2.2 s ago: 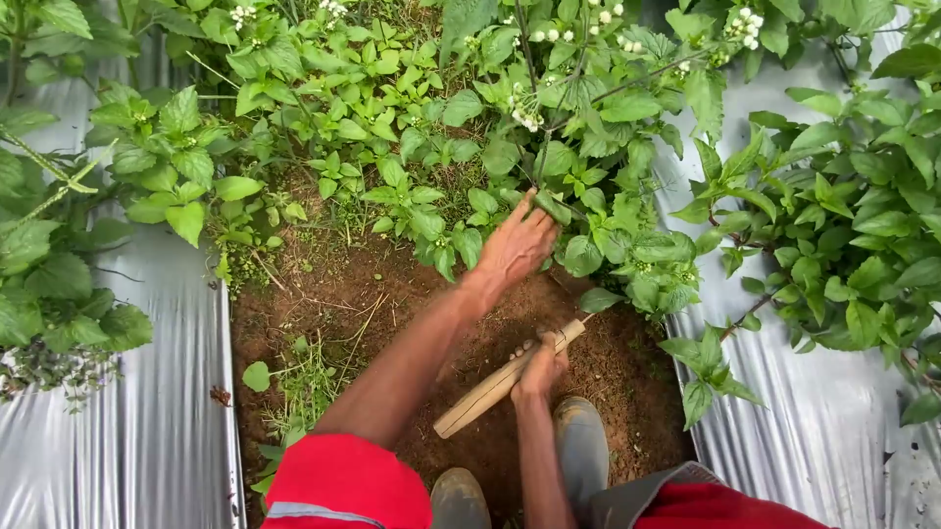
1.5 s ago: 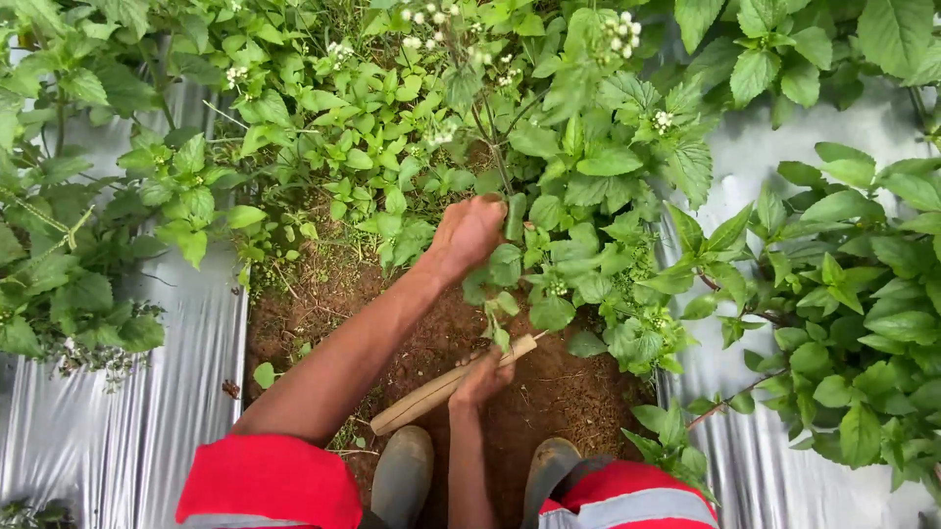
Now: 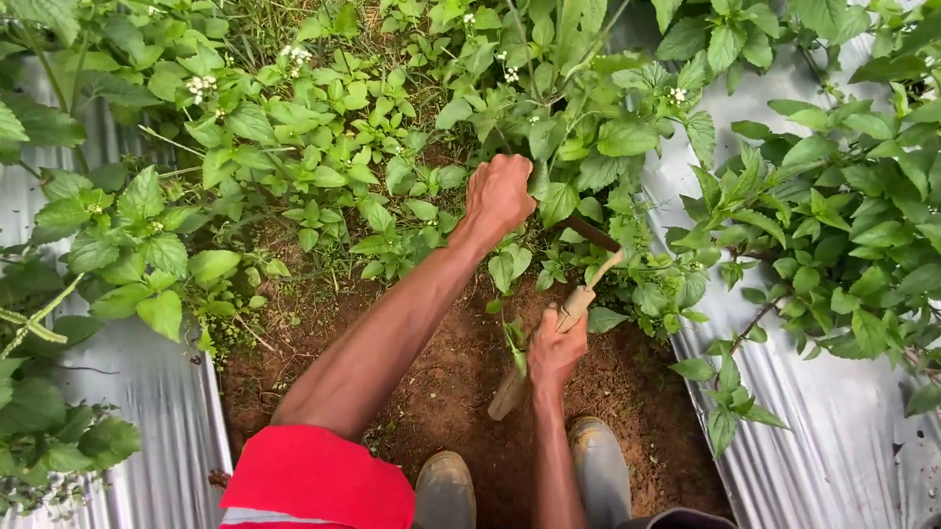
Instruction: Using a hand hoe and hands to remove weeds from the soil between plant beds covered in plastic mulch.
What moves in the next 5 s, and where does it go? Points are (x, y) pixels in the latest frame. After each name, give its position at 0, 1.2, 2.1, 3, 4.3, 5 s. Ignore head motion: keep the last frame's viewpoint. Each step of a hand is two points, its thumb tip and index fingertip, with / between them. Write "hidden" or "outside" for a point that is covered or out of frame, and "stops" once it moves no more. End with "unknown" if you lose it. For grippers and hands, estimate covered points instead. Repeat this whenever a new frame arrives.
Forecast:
hand hoe with wooden handle: (573, 309) (571, 307) (535, 313) (596, 318) (537, 303) (555, 308)
tall weed with white flowers: (541, 96) (585, 99) (586, 98) (587, 124) (578, 95) (557, 82)
left hand: (513, 202)/(522, 192) (536, 197)/(536, 195) (536, 194)/(538, 195) (549, 212)/(538, 207) (540, 181)/(541, 167) (531, 171)/(536, 157)
right hand: (549, 315)/(553, 307) (545, 317)/(545, 317) (516, 326)/(520, 318) (581, 321)/(577, 327) (516, 313)/(519, 314) (532, 313)/(553, 313)

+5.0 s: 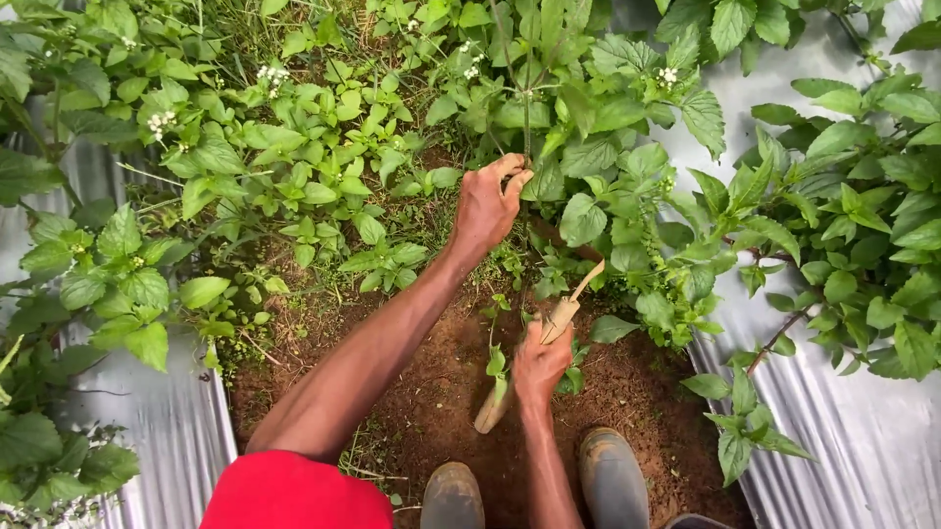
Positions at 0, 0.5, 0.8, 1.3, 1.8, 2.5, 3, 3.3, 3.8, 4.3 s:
hand hoe with wooden handle: (559, 319) (572, 317) (554, 334) (554, 335) (588, 334) (553, 330) (559, 331) (568, 327) (576, 328) (593, 318)
tall weed with white flowers: (526, 88) (436, 93) (304, 198) (326, 205) (285, 268) (295, 292) stops
left hand: (518, 180)/(524, 164) (462, 189)/(467, 184) (421, 253)/(425, 263) (510, 267)/(500, 251) (492, 296)/(492, 292) (479, 291)/(483, 282) (482, 297)/(480, 276) (497, 275)/(493, 274) (515, 279)/(501, 254) (508, 281)/(500, 267)
right hand: (532, 326)/(557, 324) (555, 333)/(559, 322) (539, 342)/(537, 339) (531, 343)/(534, 348) (570, 319)/(571, 324) (537, 338)/(542, 338) (543, 340)/(542, 345) (555, 336)/(562, 336) (559, 334)/(586, 337) (569, 312)/(575, 315)

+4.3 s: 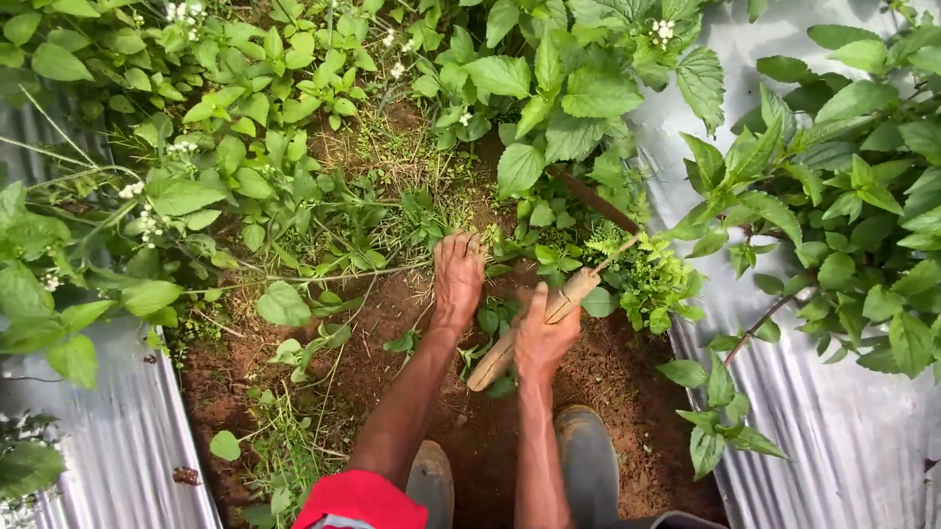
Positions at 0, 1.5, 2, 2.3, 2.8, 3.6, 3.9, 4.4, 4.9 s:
hand hoe with wooden handle: (568, 295) (529, 290) (528, 297) (589, 290) (596, 299) (573, 294) (523, 296) (524, 293) (532, 317)
left hand: (481, 252)/(473, 237) (465, 258)/(468, 253) (465, 255)/(469, 255) (471, 257)/(468, 260) (466, 256)/(468, 255) (465, 269)/(458, 252) (454, 249)/(453, 237) (470, 265)/(469, 246) (465, 261)/(458, 241)
right hand: (542, 289)/(549, 291) (512, 303)/(515, 306) (509, 310)/(506, 320) (564, 283)/(569, 286) (569, 290)/(577, 292) (547, 312)/(554, 310) (505, 313)/(506, 318) (499, 311)/(504, 320) (499, 341)/(537, 334)

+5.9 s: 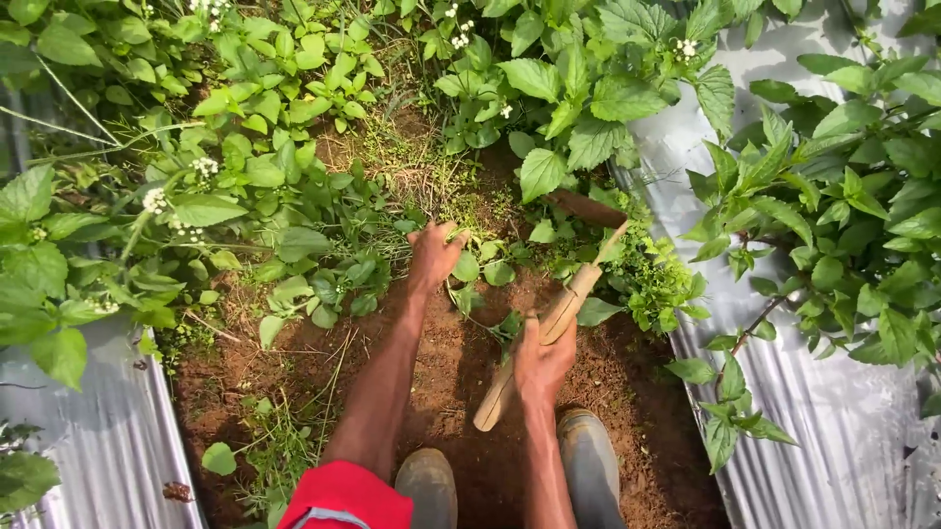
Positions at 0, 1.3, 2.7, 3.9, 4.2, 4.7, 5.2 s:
hand hoe with wooden handle: (573, 294) (536, 308) (572, 304) (562, 301) (572, 307) (545, 299) (558, 309)
left hand: (462, 237)/(456, 229) (473, 266)/(457, 255) (477, 265)/(462, 255) (478, 252)/(466, 254) (479, 254)/(466, 256) (481, 258)/(470, 259) (482, 272)/(464, 267)
right hand: (535, 320)/(555, 309) (507, 339)/(517, 337) (529, 320)/(540, 315) (526, 333)/(543, 322) (530, 318)/(543, 309) (511, 326)/(525, 319) (530, 307)/(528, 311)

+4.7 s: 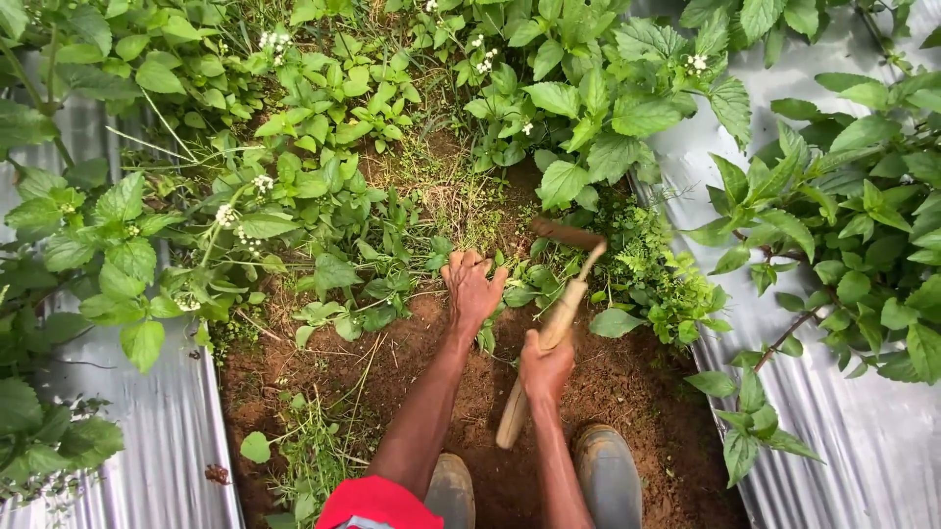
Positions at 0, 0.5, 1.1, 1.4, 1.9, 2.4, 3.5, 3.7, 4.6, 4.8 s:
hand hoe with wooden handle: (563, 312) (576, 320) (549, 339) (544, 351) (571, 342) (559, 342) (544, 337) (539, 349) (548, 330) (527, 346)
clump of small leafy weeds: hidden hidden hidden (480, 298) (545, 299) (540, 315) (535, 305) (537, 313) (500, 308) (496, 326)
left hand: (502, 269)/(492, 271) (502, 282)/(486, 278) (492, 293)/(474, 288) (532, 289)/(536, 263) (538, 288)/(542, 281) (574, 255)/(573, 235) (526, 273)/(533, 269) (523, 289)/(529, 276) (476, 298)/(479, 264) (505, 296)/(504, 250)
right hand: (529, 336)/(543, 330) (548, 318)/(546, 322) (516, 328)/(534, 349) (516, 360)/(537, 378) (549, 353)/(560, 353) (530, 343)/(547, 363) (522, 342)/(537, 357) (517, 355)/(535, 369) (534, 326)/(516, 336) (511, 345)/(499, 356)

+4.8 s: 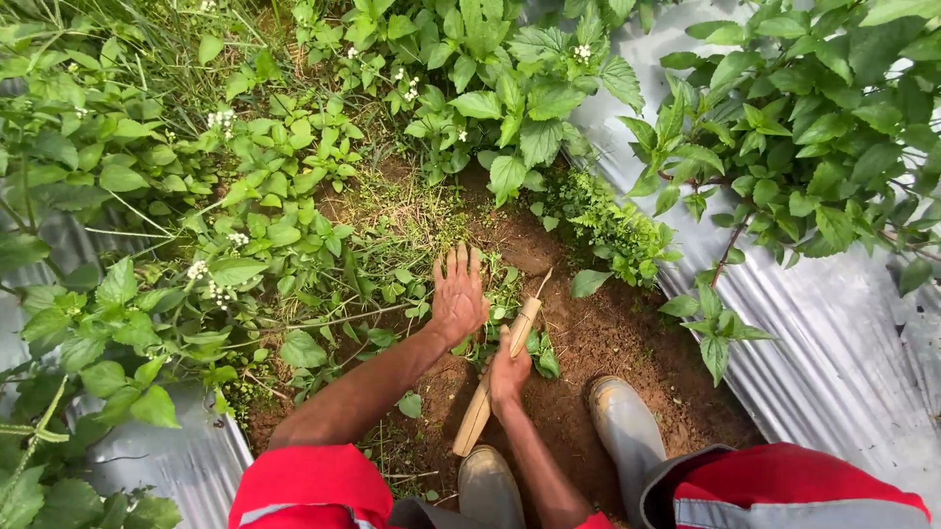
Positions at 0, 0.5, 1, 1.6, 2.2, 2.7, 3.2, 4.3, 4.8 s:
hand hoe with wooden handle: (520, 326) (531, 336) (567, 289) (541, 292) (560, 281) (540, 267) (536, 255) (495, 288) (493, 292)
left hand: (488, 287)/(475, 247) (506, 271)/(509, 267) (461, 270)/(468, 264) (488, 261)/(483, 258) (494, 258)/(492, 260) (487, 249)/(493, 221) (442, 256)/(444, 234) (436, 288)/(428, 280) (434, 285)/(439, 298)
right hand: (506, 330)/(499, 343) (518, 354)/(508, 361) (539, 292)/(538, 298) (531, 301)/(523, 309) (550, 285)/(539, 294) (527, 268)/(517, 280) (525, 253)/(514, 268) (486, 293)/(480, 320) (480, 296)/(490, 317)

